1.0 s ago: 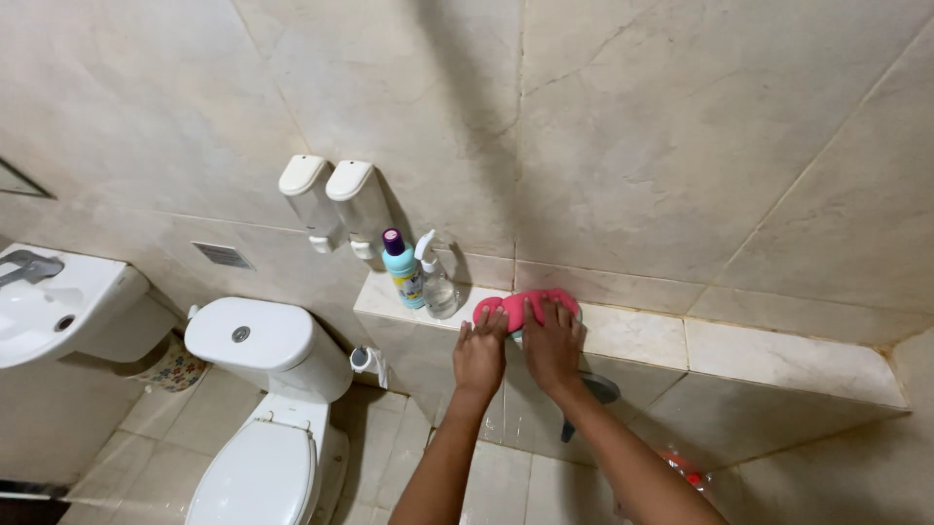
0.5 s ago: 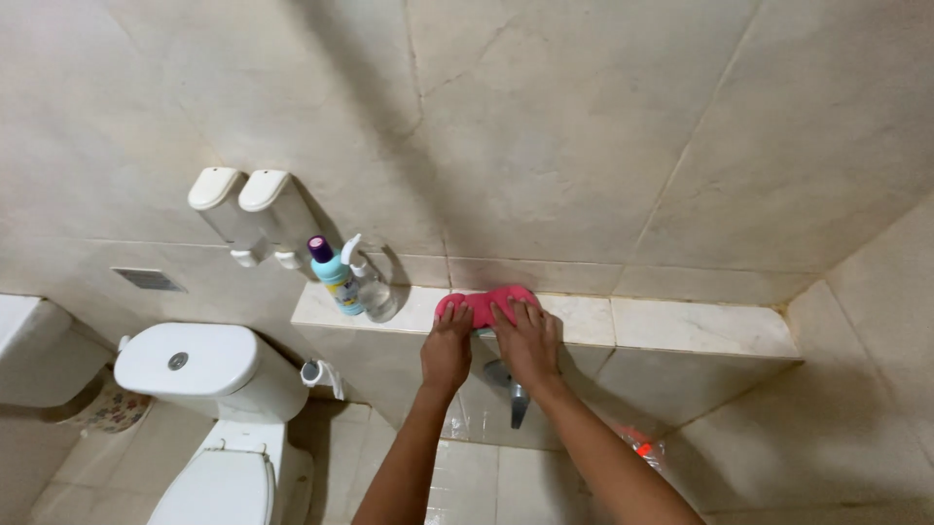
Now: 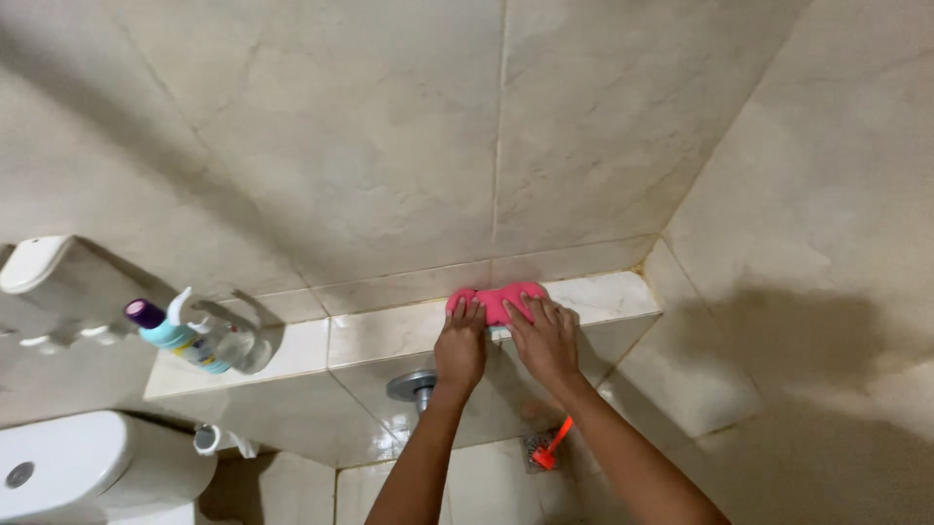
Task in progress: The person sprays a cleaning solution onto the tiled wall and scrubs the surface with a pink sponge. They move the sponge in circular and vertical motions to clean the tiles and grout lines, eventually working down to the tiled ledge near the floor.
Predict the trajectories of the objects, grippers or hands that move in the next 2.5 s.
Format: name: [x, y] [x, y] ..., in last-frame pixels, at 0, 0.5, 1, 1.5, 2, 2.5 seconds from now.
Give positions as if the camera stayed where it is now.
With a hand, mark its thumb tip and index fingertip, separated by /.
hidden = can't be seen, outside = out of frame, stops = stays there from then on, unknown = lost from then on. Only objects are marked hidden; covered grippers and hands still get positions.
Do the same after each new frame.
pink sponge: [496, 302] [586, 296] [595, 295] [531, 303] [407, 327] [342, 341]
left hand: [479, 330]/[481, 305] [575, 321]/[572, 296] [572, 319]/[576, 300] [501, 332]/[512, 307] [378, 363]/[387, 335] [312, 377]/[319, 348]
right hand: [509, 329]/[506, 301] [603, 318]/[601, 293] [606, 318]/[607, 291] [538, 328]/[539, 298] [415, 355]/[410, 321] [352, 365]/[345, 337]

